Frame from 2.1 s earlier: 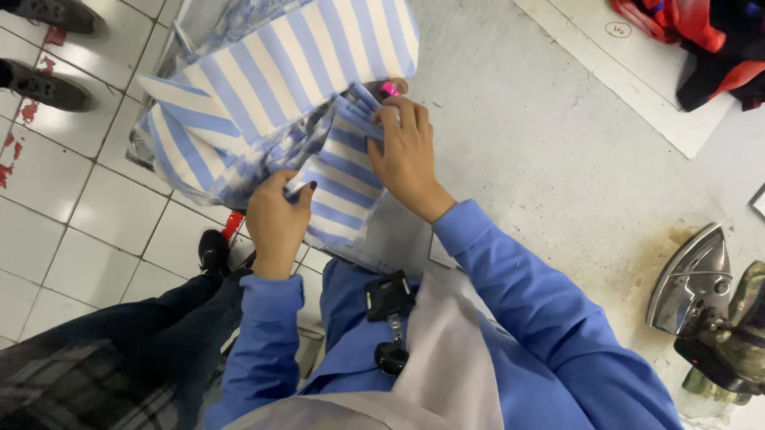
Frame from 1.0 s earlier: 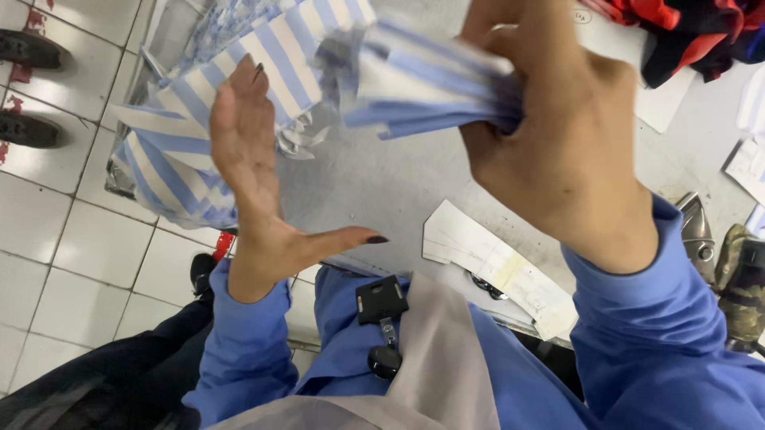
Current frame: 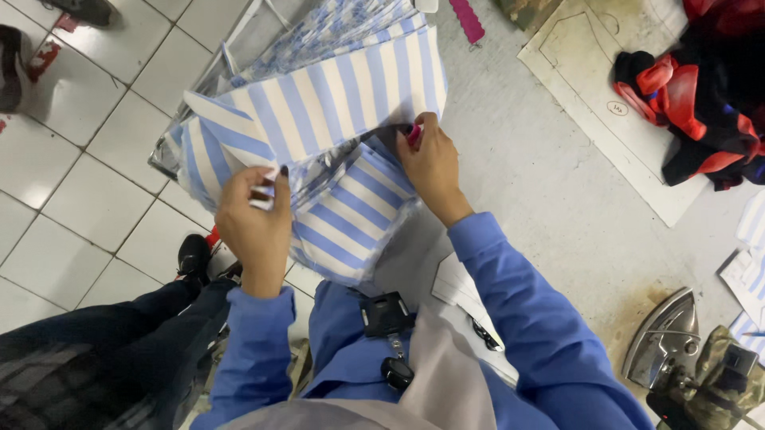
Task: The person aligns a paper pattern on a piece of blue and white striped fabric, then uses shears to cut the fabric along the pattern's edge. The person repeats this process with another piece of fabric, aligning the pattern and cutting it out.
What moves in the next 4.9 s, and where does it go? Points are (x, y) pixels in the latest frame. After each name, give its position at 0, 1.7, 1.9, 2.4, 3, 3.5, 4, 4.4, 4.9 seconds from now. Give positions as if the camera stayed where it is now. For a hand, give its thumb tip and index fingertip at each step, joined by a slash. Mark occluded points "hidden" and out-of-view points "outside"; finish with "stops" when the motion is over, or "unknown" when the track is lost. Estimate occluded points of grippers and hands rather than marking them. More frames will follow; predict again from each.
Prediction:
blue and white striped fabric piece: hidden hidden (644, 214) (547, 281) (526, 257) (521, 255) (521, 254) (521, 253) (534, 268)
blue and white striped fabric piece: (233, 125) (369, 111) (385, 100) stops
left hand: (283, 172)/(270, 173) (410, 160)/(384, 112) (605, 306)/(603, 211) (595, 307)/(635, 288) (500, 233)/(493, 219) (484, 199)/(488, 200) (483, 196)/(482, 195) (485, 198)/(483, 193) (526, 258)/(531, 258)

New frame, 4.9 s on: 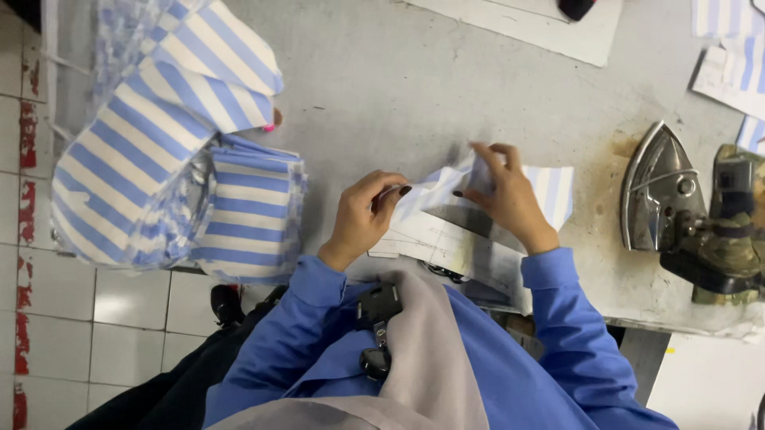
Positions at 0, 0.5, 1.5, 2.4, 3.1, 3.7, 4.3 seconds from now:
blue and white striped fabric piece: (466, 185) (356, 225) hidden (385, 225) stops
blue and white striped fabric piece: (209, 96) (203, 96) (338, 220) (478, 202) (499, 182) (493, 172) (494, 171)
left hand: (399, 186)/(404, 183) (211, 101)/(169, 79) (210, 239)/(221, 221) (407, 177)/(404, 178) (393, 142)/(398, 136) (390, 144)/(384, 127) (393, 163)/(387, 133)
right hand: (466, 194)/(477, 152) (286, 285)/(275, 265) (425, 241)/(389, 218) (562, 225)/(562, 219) (599, 198)/(603, 197) (553, 201)/(562, 174) (534, 180)/(530, 148)

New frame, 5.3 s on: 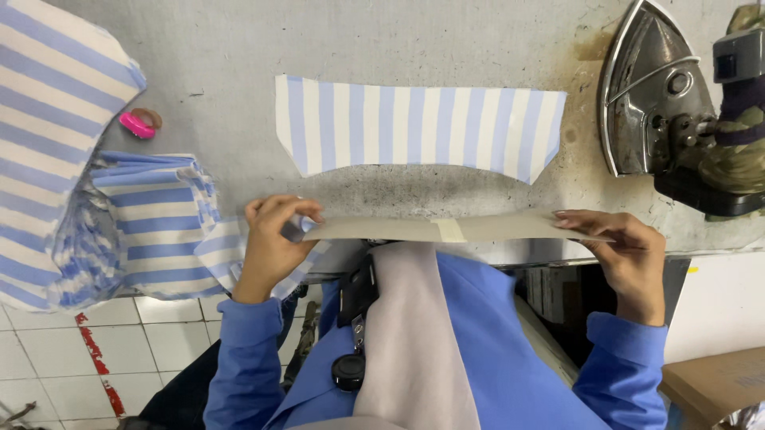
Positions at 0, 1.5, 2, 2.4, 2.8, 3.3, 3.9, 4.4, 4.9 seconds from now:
white paper pattern with yellow tape: (445, 228) (427, 125) (427, 124) (425, 123) (421, 123) (418, 122) stops
left hand: (332, 235)/(322, 211) (300, 124)/(294, 123) (299, 123)/(294, 124) (299, 123)/(294, 122) (296, 123)/(290, 120) (295, 123)/(290, 121) (291, 126)/(287, 126) (288, 125)/(283, 128) (290, 126)/(280, 126)
right hand: (575, 236)/(584, 236) (542, 136)/(552, 140) (537, 138)/(550, 142) (546, 138)/(550, 145) (547, 138)/(549, 146) (543, 135)/(548, 145) (544, 138)/(548, 146) (537, 136)/(542, 146) (535, 137)/(542, 145)

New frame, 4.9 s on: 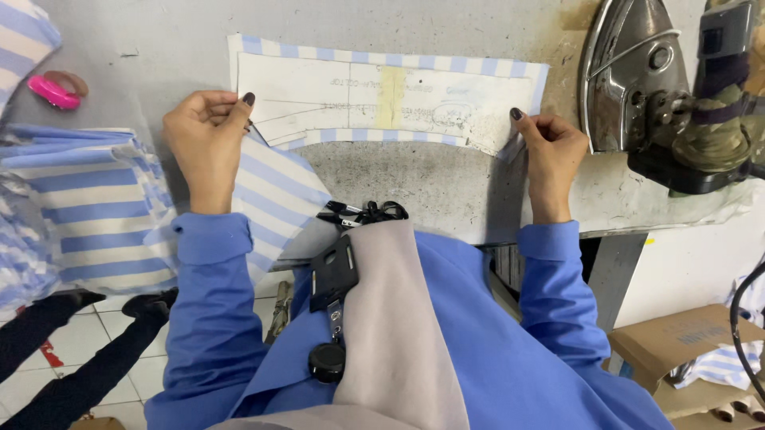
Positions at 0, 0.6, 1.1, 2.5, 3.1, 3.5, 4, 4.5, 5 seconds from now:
left hand: (249, 98)/(237, 98) (247, 98)/(240, 101) (252, 101)/(242, 105) (252, 99)/(236, 97) (260, 99)/(250, 99) (251, 102)/(242, 103) (263, 97)/(257, 100) stops
right hand: (515, 114)/(521, 123) (518, 114)/(522, 123) (520, 114)/(524, 125) (522, 114)/(525, 120) (533, 117)/(533, 125) (530, 119)/(531, 122) (538, 125)/(537, 127) (535, 116)/(536, 130) (531, 117)/(534, 128)

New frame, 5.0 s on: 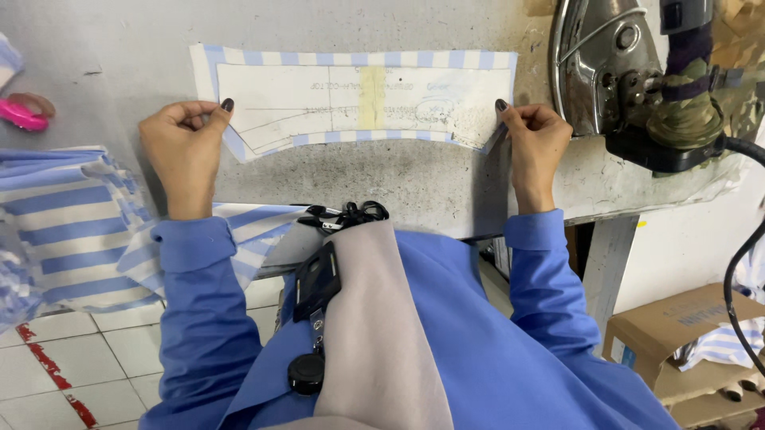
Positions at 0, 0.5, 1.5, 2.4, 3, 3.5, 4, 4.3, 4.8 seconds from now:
left hand: (228, 106)/(220, 108) (228, 114)/(219, 110) (228, 106)/(216, 107) (219, 91)/(197, 85) (192, 96)/(191, 86) (208, 84)/(201, 84) (200, 83)/(200, 87) (212, 98)/(204, 100) (215, 105)/(201, 100)
right hand: (502, 106)/(506, 117) (506, 107)/(511, 116) (503, 107)/(509, 116) (519, 94)/(526, 81) (522, 79)/(522, 78) (525, 87)/(527, 81) (499, 107)/(503, 81) (517, 107)/(524, 89) (527, 112)/(524, 103)

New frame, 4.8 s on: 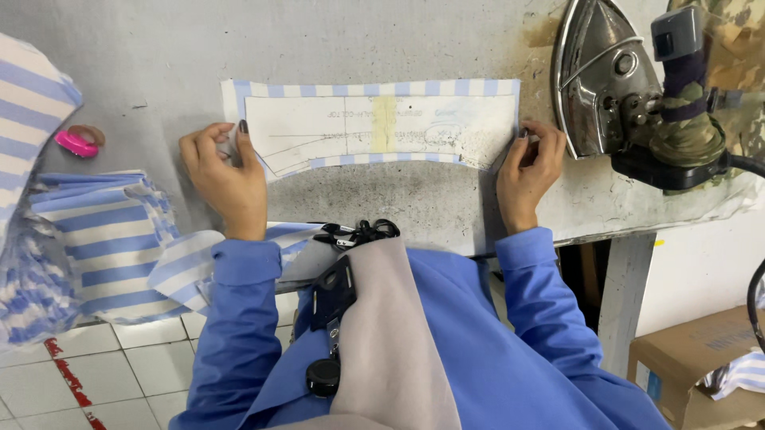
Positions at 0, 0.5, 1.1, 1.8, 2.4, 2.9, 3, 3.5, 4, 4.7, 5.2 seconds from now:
blue and white striped fabric piece: (209, 257) (209, 257) (209, 257) (209, 257) (209, 257) (209, 257) (209, 257) (195, 302) outside (156, 378) (412, 328)
blue and white striped fabric piece: (377, 121) (379, 123) (379, 123) (379, 123) (379, 123) (379, 123) (379, 123) (369, 126) (143, 163) (12, 264) (12, 264)
white paper pattern with yellow tape: (382, 124) (383, 129) (417, 122) (422, 103) (419, 95) (389, 107) (380, 113) (411, 247) stops
left hand: (240, 133)/(228, 129) (266, 135)/(243, 142) (272, 134)/(250, 143) (277, 134)/(253, 144) (276, 133)/(254, 141) (269, 136)/(246, 144) (269, 147)/(246, 158) (239, 259)/(234, 259) (83, 384)/(49, 392) (155, 229)/(161, 207) (304, 200)/(383, 193)
right hand: (528, 134)/(525, 126) (494, 145)/(517, 127) (502, 164)/(516, 133) (518, 166)/(536, 141) (520, 161)/(527, 134) (494, 140)/(523, 141) (499, 152)/(532, 158) (433, 155)/(458, 94) (95, 273)/(112, 258) (335, 278)/(339, 268) (420, 216)/(431, 236)

